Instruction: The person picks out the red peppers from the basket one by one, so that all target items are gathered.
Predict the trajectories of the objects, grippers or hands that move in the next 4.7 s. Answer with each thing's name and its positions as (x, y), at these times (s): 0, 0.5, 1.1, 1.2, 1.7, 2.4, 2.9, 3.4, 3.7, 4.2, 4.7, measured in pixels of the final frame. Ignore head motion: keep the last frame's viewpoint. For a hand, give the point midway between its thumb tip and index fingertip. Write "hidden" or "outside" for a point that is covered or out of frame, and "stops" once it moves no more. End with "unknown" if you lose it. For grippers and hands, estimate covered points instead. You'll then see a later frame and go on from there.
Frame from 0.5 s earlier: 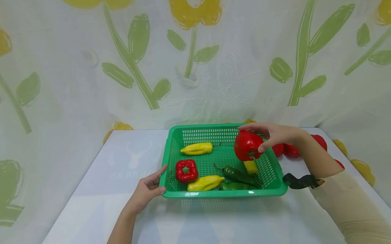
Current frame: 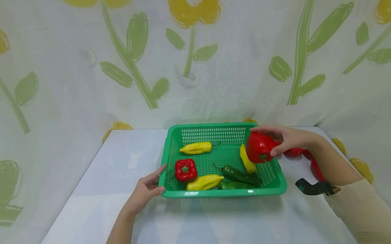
red bell pepper: (261, 147) (283, 150) (300, 166) (300, 170) (300, 179) (299, 178) (296, 175) (297, 174) (299, 172) (303, 171) (304, 169)
right hand: (261, 144) (284, 147) (300, 161) (301, 165) (299, 174) (300, 174) (300, 173) (294, 172) (297, 171) (301, 168) (304, 167)

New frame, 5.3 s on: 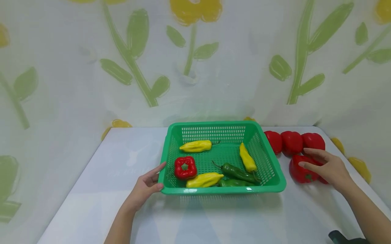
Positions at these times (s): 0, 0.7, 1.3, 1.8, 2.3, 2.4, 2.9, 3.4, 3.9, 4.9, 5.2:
red bell pepper: (185, 167) (185, 167) (185, 167) (185, 167) (185, 167) (185, 167) (185, 167) (185, 167) (185, 167) (184, 163) (184, 159)
right hand: (303, 158) (294, 143) (270, 135) (253, 132) (235, 137) (232, 138) (217, 140) (199, 144) (188, 157) (183, 165) (182, 161)

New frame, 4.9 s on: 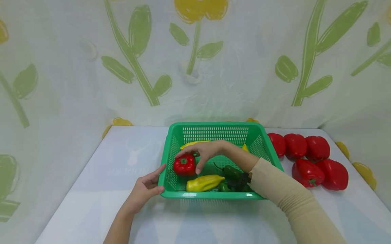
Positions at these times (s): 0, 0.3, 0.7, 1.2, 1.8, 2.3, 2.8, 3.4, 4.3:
red bell pepper: (185, 165) (185, 161) (185, 157) (185, 155) (186, 154) (187, 150) (192, 144) (205, 141) (230, 133)
right hand: (183, 166) (183, 163) (182, 155) (183, 153) (184, 152) (185, 150) (190, 142) (204, 139) (230, 131)

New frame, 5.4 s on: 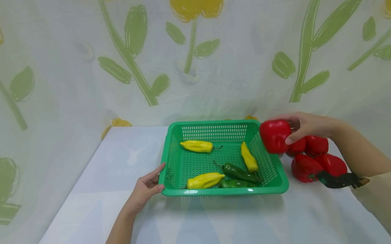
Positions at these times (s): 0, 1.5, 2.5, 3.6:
red bell pepper: (276, 136) (288, 161) stops
right hand: (277, 135) (287, 159) (286, 161) (287, 153)

